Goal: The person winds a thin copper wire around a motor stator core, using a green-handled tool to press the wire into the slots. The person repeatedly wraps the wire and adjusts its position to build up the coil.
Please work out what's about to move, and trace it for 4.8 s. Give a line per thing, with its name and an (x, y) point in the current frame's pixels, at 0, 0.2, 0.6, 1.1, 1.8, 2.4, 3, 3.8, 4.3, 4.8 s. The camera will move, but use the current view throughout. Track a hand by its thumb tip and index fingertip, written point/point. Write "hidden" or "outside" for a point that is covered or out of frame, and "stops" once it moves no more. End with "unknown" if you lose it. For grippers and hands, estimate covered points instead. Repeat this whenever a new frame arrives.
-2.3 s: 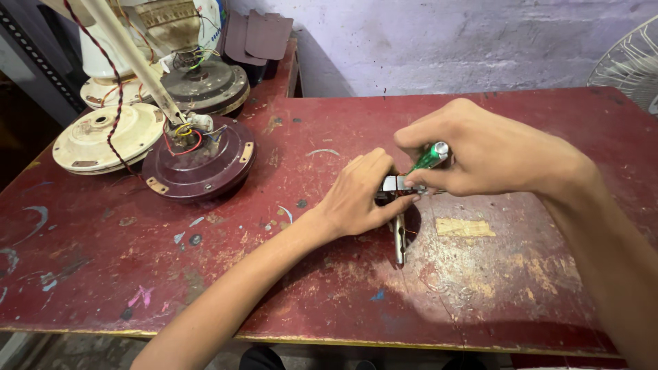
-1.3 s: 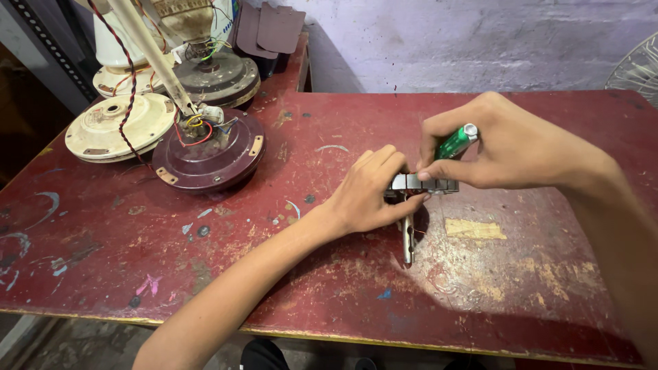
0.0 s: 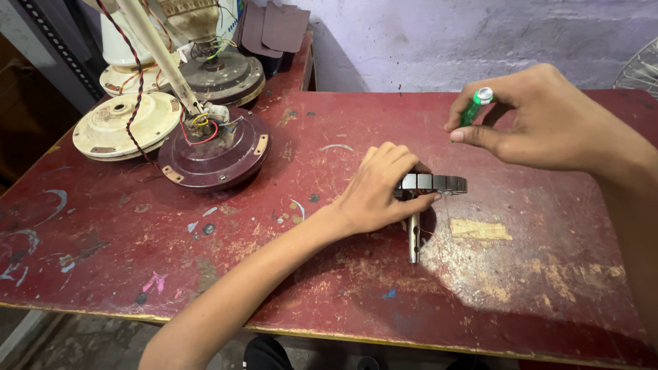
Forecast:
green-handled screwdriver: (470, 113) (471, 115) (468, 132) (464, 160) (465, 175) stops
right hand: (459, 137)/(452, 125) (460, 138)/(459, 128) (470, 139)/(473, 141) (457, 163)/(460, 157) (493, 180)/(479, 185) (422, 238)/(432, 240) (430, 246)/(440, 245) (421, 249)/(436, 252) stops

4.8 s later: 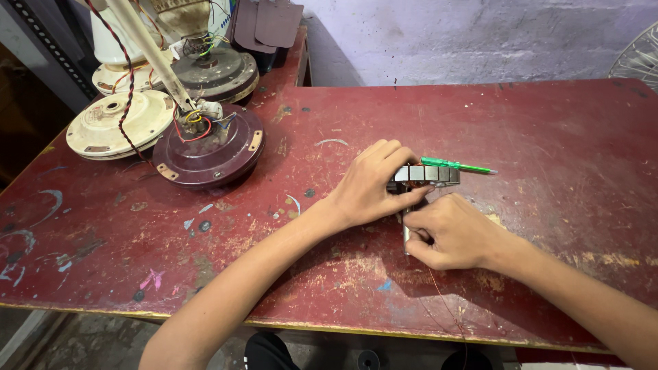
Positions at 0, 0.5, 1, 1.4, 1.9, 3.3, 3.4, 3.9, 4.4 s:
thin copper wire: (434, 280) (440, 280) (440, 280) (442, 281) (448, 282) (485, 259) (480, 253) (475, 242) (473, 242)
right hand: (417, 241)/(430, 243) (419, 240)/(435, 242) (420, 238)/(436, 240) (421, 241)/(437, 243) (429, 238)/(445, 241) (473, 186)/(469, 196) (467, 174)/(467, 186) (455, 165)/(453, 170) (454, 161)/(453, 164)

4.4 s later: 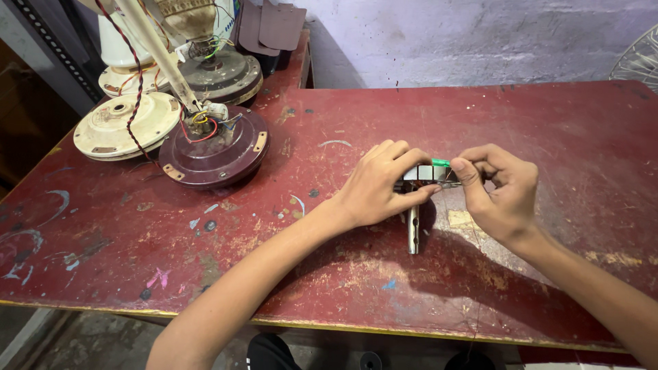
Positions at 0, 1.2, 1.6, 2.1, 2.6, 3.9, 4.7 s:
thin copper wire: (478, 242) (483, 228) (466, 210) (465, 234) (470, 229) (450, 257) (460, 295)
left hand: (433, 192)/(426, 165) (429, 193)/(426, 162) (431, 192)/(422, 161) (429, 192)/(412, 163) (430, 193)/(414, 120) (423, 197)/(416, 164) (424, 196)/(411, 166)
right hand: (458, 162)/(457, 164) (436, 150)/(444, 153) (407, 131)/(418, 131) (463, 203)/(503, 200) (466, 168)/(470, 168) (430, 207)/(448, 210) (437, 251)/(444, 246)

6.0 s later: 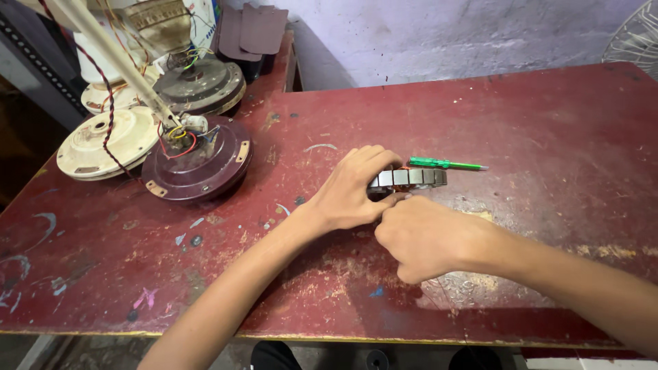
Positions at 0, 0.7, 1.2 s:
thin copper wire: (442, 290) (463, 215) (436, 262)
right hand: (415, 260)/(418, 250) (481, 160)/(486, 163) (456, 177)/(453, 170)

